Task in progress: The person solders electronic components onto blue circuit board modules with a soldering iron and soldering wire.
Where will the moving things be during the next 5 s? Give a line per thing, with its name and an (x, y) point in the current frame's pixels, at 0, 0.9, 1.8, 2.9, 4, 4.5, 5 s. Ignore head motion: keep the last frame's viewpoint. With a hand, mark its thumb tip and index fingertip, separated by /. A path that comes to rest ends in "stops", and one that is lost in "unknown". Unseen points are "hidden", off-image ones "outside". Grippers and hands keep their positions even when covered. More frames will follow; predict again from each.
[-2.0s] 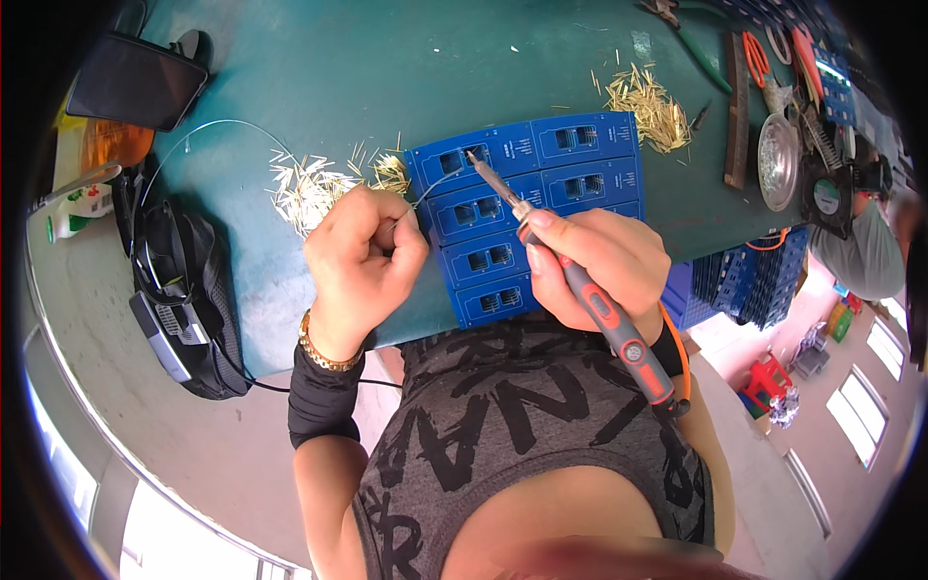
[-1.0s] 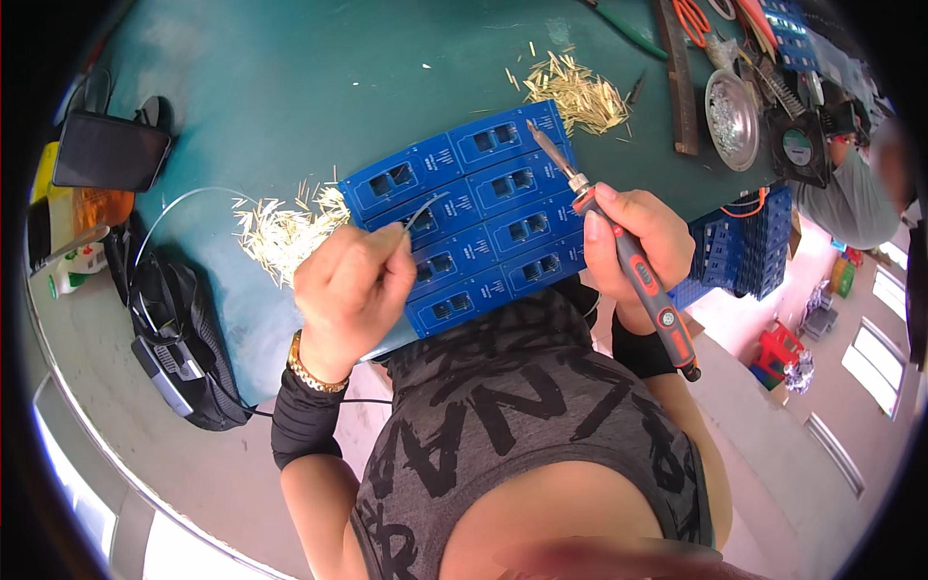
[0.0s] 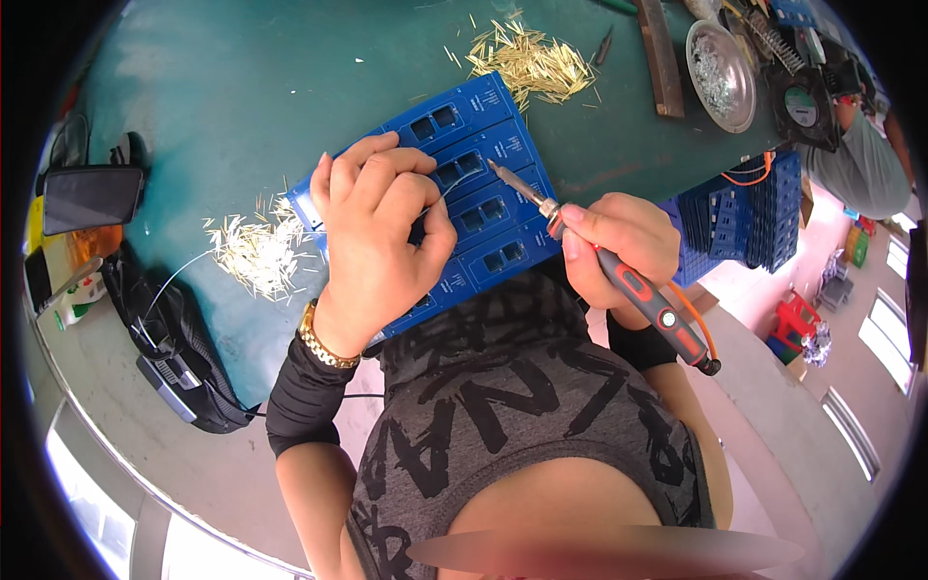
gray and red soldering iron: (606, 264) (612, 295) (603, 310) (607, 303) (612, 290) (666, 267) (626, 277)
thin solder wire: (254, 242) (286, 251) (303, 257) (306, 245) (307, 251) (301, 257) (306, 272)
left hand: (428, 206)/(431, 202) (446, 232)/(450, 232) (451, 236)/(459, 234) (437, 231)/(446, 229) (442, 227)/(446, 225) (434, 246)/(432, 246) (434, 249)/(440, 248)
right hand: (572, 226)/(567, 211) (582, 270)/(580, 249) (575, 286)/(570, 270) (575, 265)/(573, 246) (574, 258)/(571, 241) (645, 229)/(660, 214) (601, 262)/(602, 246)

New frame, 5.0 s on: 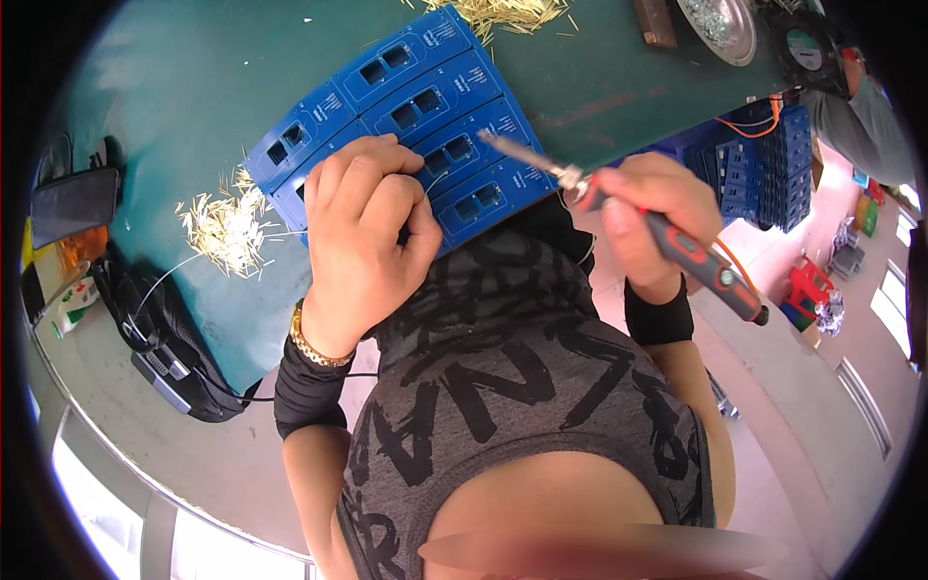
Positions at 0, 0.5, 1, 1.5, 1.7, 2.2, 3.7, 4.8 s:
gray and red soldering iron: (631, 217) (584, 267) (643, 266) (618, 286) (612, 286) (625, 276) (590, 302) (651, 273)
thin solder wire: (268, 236) (272, 235) (293, 271) (299, 259) (298, 258) (298, 290) (301, 269) (311, 266)
left hand: (409, 201)/(413, 198) (416, 199)/(421, 196) (461, 226)/(464, 231) (466, 203)/(468, 202) (460, 201)/(462, 197) (462, 268)/(478, 254) (457, 219)/(459, 213) (446, 242)/(452, 234)
right hand: (599, 202)/(599, 180) (539, 229)/(536, 218) (615, 237)/(615, 218) (580, 251)/(582, 247) (578, 251)/(574, 247) (595, 258)/(598, 242) (549, 270)/(551, 259) (627, 249)/(632, 229)

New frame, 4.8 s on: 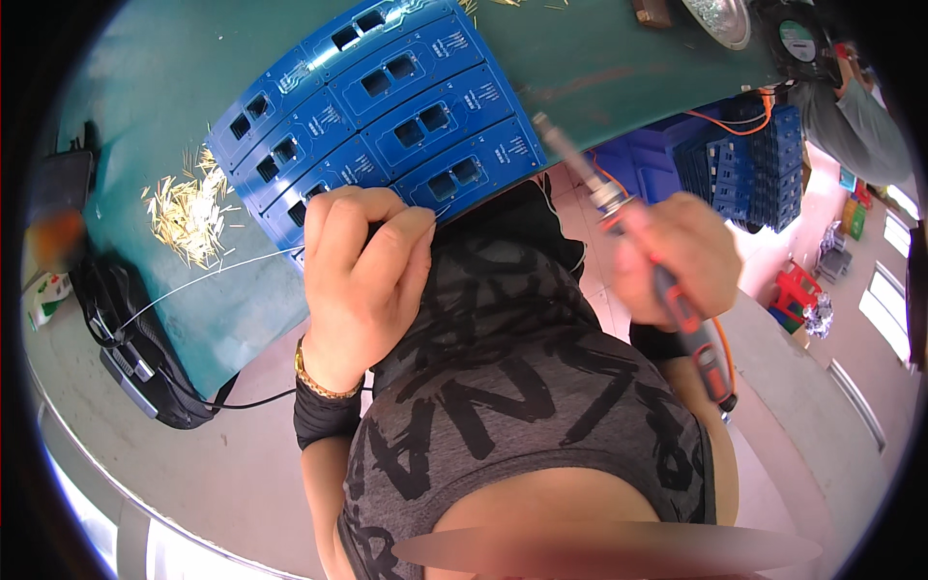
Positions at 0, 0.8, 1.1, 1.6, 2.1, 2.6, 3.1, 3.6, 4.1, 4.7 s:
gray and red soldering iron: (650, 258) (655, 234) (604, 275) (590, 288) (528, 311) (494, 335) (494, 341) (516, 334) (500, 345) (493, 339)
thin solder wire: (268, 257) (259, 273) (262, 273) (263, 266) (217, 263) (221, 265) (218, 263) (223, 295) stops
left hand: (417, 232)/(422, 220) (423, 230)/(422, 215) (426, 234)/(426, 220) (424, 252)/(433, 226) (357, 258)/(338, 253) (363, 258)/(345, 254) (364, 257)/(347, 245) (357, 276)/(340, 266) (373, 269)/(346, 249) (364, 255)/(247, 219)
right hand: (621, 232)/(627, 207) (629, 223)/(632, 197) (570, 254)/(567, 241) (555, 268)/(549, 259) (491, 292)/(475, 281) (454, 318)/(441, 299) (455, 314)/(439, 304) (485, 315)/(461, 308) (459, 318)/(438, 314) (459, 309)/(436, 306)

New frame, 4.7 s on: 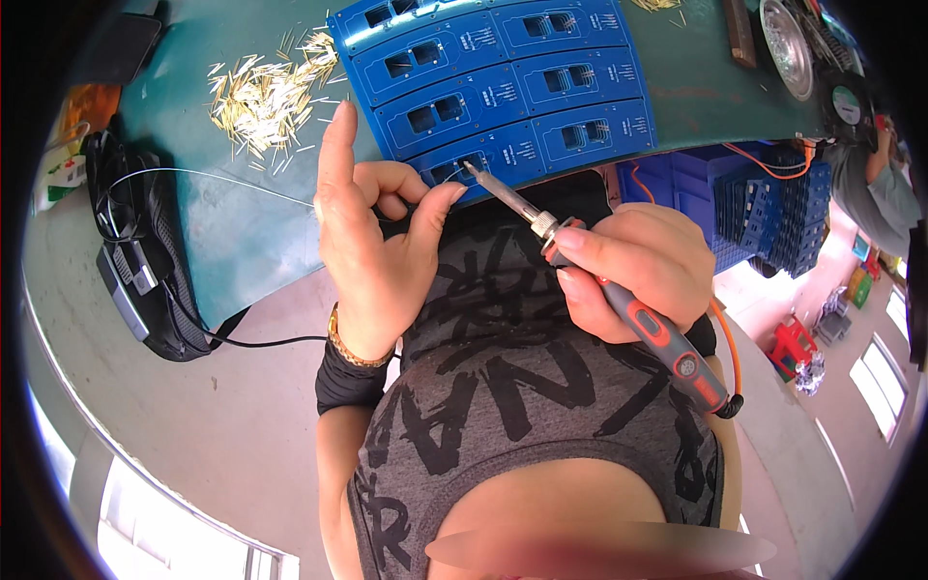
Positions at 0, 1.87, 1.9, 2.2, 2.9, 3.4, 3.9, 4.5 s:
gray and red soldering iron: (603, 286) (561, 204) (554, 207) (565, 199) (633, 200) (608, 218) (610, 214) (590, 222)
thin solder wire: (283, 196) (280, 209) (285, 215) (286, 207) (252, 187) stops
left hand: (451, 190)/(350, 108) (475, 263)/(388, 213) (491, 265)/(416, 216) (497, 244)/(450, 197) (405, 189)/(404, 181) (405, 182)/(403, 175) (389, 187)/(380, 179) (393, 195)/(385, 187)
right hand: (560, 255)/(565, 236) (492, 250)/(494, 191) (476, 242)/(480, 187) (489, 222)/(491, 195) (585, 168)/(580, 128) (555, 181)/(543, 154) (565, 176)/(550, 143) (539, 190)/(523, 163)

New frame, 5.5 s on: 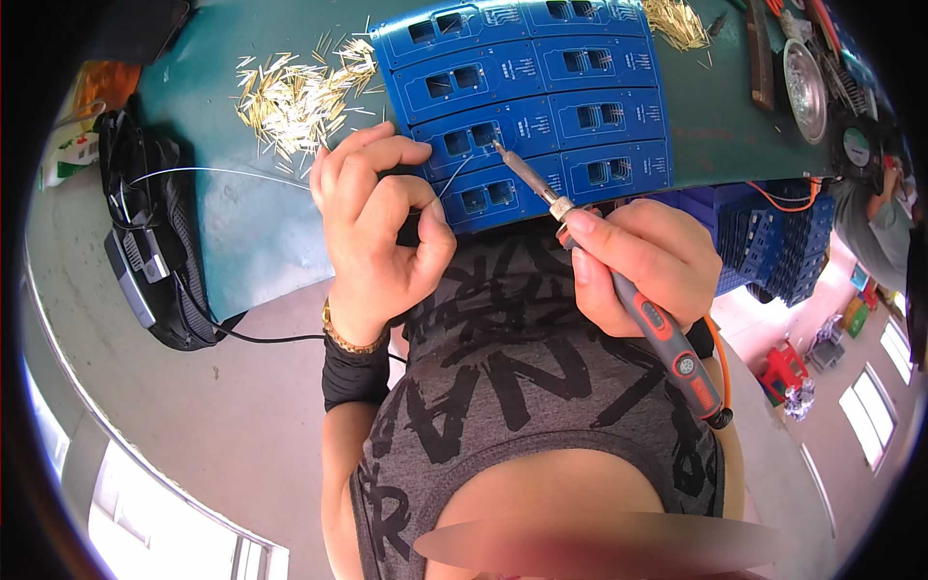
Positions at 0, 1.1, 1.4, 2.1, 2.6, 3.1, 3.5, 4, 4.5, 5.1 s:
gray and red soldering iron: (616, 275) (637, 208) (631, 209) (617, 208) (591, 218) (626, 215) (613, 227) (593, 230) (620, 206) (655, 129)
thin solder wire: (283, 181) (261, 146) (265, 144) (265, 143) (264, 138) (265, 145) (266, 146) (258, 145) (248, 140) (242, 116)
left hand: (426, 209)/(423, 206) (439, 138)/(439, 135) (440, 128)/(441, 122) (418, 121)/(413, 117) (427, 129)/(424, 119) (436, 127)/(433, 120) (438, 129)/(438, 126) (410, 137)/(406, 130) (392, 127)/(393, 121) (421, 88)/(437, 57)
right hand: (573, 241)/(571, 217) (579, 159)/(585, 127) (557, 156)/(561, 122) (546, 158)/(547, 122) (528, 165)/(515, 133) (577, 173)/(566, 136) (547, 174)/(545, 145) (528, 183)/(523, 156) (565, 165)/(561, 127) (610, 135)/(607, 79)

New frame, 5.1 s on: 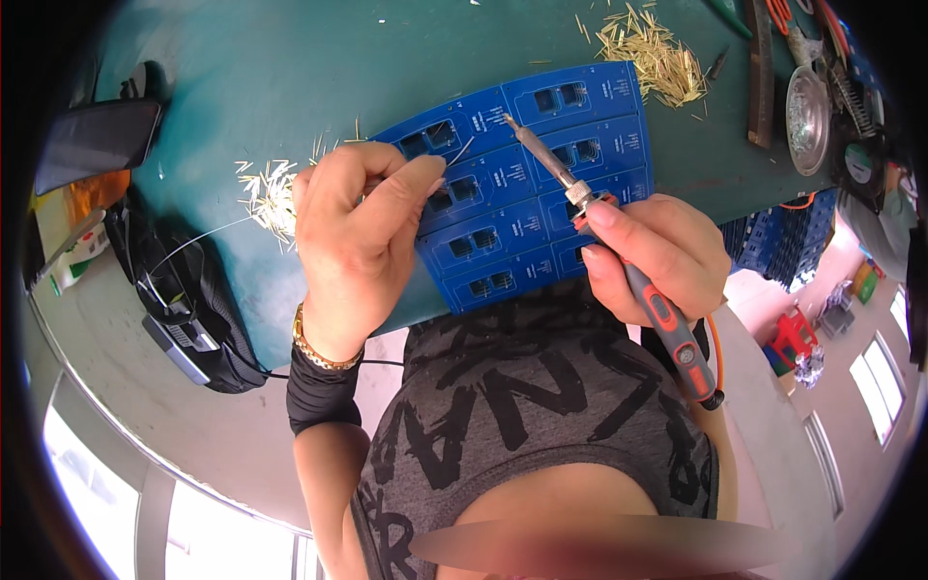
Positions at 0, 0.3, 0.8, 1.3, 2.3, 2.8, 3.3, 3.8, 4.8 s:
gray and red soldering iron: (629, 264) (612, 257) (617, 227) (854, 300) (874, 180) (866, 168) stops
thin solder wire: (254, 217) (254, 211) (232, 204) (153, 226) hidden hidden (206, 164) stops
blue circuit board panel: (534, 191) (534, 191) (534, 191) (534, 191) (534, 191) (534, 191) (487, 168) (494, 174) (519, 190)
left hand: (420, 188)/(431, 169) (423, 183)/(430, 168) (388, 204)/(394, 180) (289, 120)/(292, 98) (366, 133)/(356, 107) (384, 137)/(372, 114) (358, 145)/(331, 120) (362, 162)/(342, 132) (414, 215)/(381, 165)
right hand: (594, 243)/(593, 207) (565, 238)/(569, 197) (584, 217)/(590, 168) (866, 276)/(865, 281) (864, 134)/(858, 132) (853, 176)/(850, 161) (541, 105)/(553, 57) (546, 123)/(562, 88) (561, 186)/(580, 116)

